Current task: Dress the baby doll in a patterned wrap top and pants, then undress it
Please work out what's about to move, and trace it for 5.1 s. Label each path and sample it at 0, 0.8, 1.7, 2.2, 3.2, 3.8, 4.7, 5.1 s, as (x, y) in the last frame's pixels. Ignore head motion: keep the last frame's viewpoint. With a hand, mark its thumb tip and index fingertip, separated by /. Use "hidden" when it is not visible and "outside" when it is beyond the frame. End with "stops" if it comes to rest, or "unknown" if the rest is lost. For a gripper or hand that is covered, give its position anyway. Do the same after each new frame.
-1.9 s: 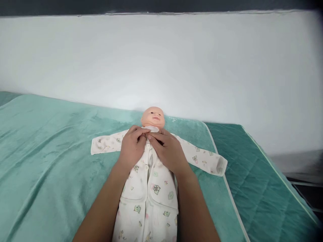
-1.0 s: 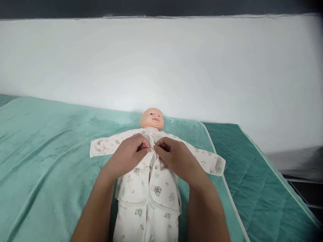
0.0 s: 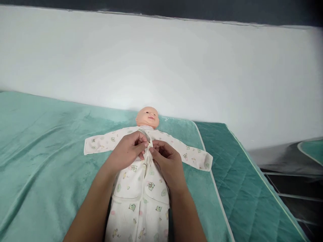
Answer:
left hand: (148, 143)/(145, 147) (151, 144)/(147, 147) (145, 149)/(143, 156) (145, 166)/(140, 170) (148, 167)/(145, 168) (151, 168)/(147, 166) (148, 167)/(147, 166) (141, 169)/(147, 165)
right hand: (150, 148)/(149, 144) (146, 152)/(148, 148) (147, 169)/(152, 175) (153, 168)/(159, 174) (154, 169)/(154, 171) (150, 166)/(151, 170) (146, 172)/(145, 169) (147, 171)/(147, 167)

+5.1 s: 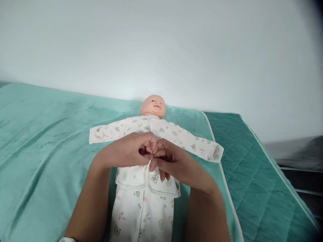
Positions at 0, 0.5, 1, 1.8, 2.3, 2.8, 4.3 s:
white patterned baby pants: (143, 215) (143, 215) (143, 215) (143, 215) (143, 215) (143, 215) outside
left hand: (146, 157)/(153, 154) (144, 160)/(153, 153) (144, 157)/(148, 155) (144, 154)/(149, 154) (148, 148)/(147, 150) (143, 129)/(141, 133) outside
right hand: (152, 160)/(152, 156) (154, 157)/(153, 155) (155, 153)/(153, 156) (154, 155)/(153, 158) (156, 158)/(156, 158) (172, 138)/(174, 139) outside

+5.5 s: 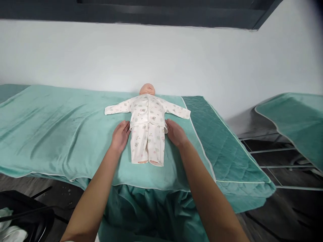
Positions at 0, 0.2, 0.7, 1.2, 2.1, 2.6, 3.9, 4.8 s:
left hand: (126, 122)/(127, 121) (136, 116)/(134, 112) (140, 112)/(135, 107) (137, 121)/(134, 117) (131, 124)/(133, 121) (134, 124)/(139, 122) (132, 126)/(135, 125) (127, 127)/(129, 124)

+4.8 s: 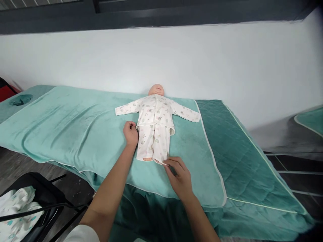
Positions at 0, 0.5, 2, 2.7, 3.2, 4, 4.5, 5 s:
white garment with teal print: (18, 212) (18, 212) hidden (153, 170) (217, 139) (208, 136) stops
right hand: (166, 164)/(163, 163) (149, 160)/(146, 155) (182, 159)/(185, 154) (140, 170)/(148, 148) (213, 133)/(218, 125) (161, 97)/(160, 94) (159, 98)/(157, 95) (160, 98)/(156, 96)

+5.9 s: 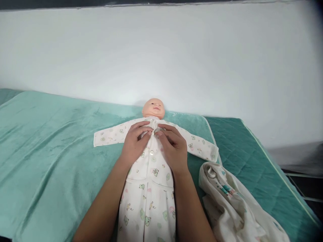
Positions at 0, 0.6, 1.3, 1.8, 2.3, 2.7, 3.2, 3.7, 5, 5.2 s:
left hand: (150, 132)/(155, 132) (156, 138)/(156, 132) (152, 141)/(161, 132) (154, 139)/(157, 133) (155, 152)/(154, 153) (152, 153)/(151, 155) (149, 152)/(151, 154) (149, 152)/(151, 154) (155, 154)/(153, 154) (155, 154)/(155, 155)
right hand: (160, 133)/(155, 135) (159, 134)/(153, 135) (154, 136)/(157, 137) (154, 137)/(158, 140) (161, 133)/(162, 139) (160, 134)/(160, 145) (155, 149)/(153, 152) (154, 152)/(153, 155) (154, 139)/(157, 144) (157, 137)/(158, 142)

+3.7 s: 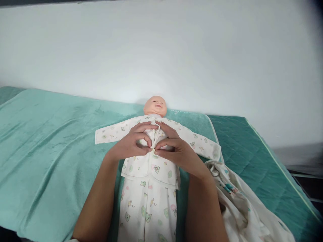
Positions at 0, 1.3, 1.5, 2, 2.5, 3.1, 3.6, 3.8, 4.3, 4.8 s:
left hand: (150, 150)/(152, 151) (156, 152)/(154, 152) (157, 152)/(156, 152) (119, 117)/(119, 120) (137, 126)/(142, 122) (126, 127)/(135, 118) (126, 127)/(137, 118) (129, 129)/(142, 119) (122, 133)/(129, 120) (121, 126)/(123, 117)
right hand: (156, 150)/(154, 152) (156, 136)/(158, 141) (159, 135)/(160, 140) (193, 127)/(194, 126) (174, 135)/(169, 125) (181, 133)/(171, 122) (178, 137)/(167, 121) (175, 136)/(168, 121) (178, 135)/(174, 124) (129, 128)/(127, 129)

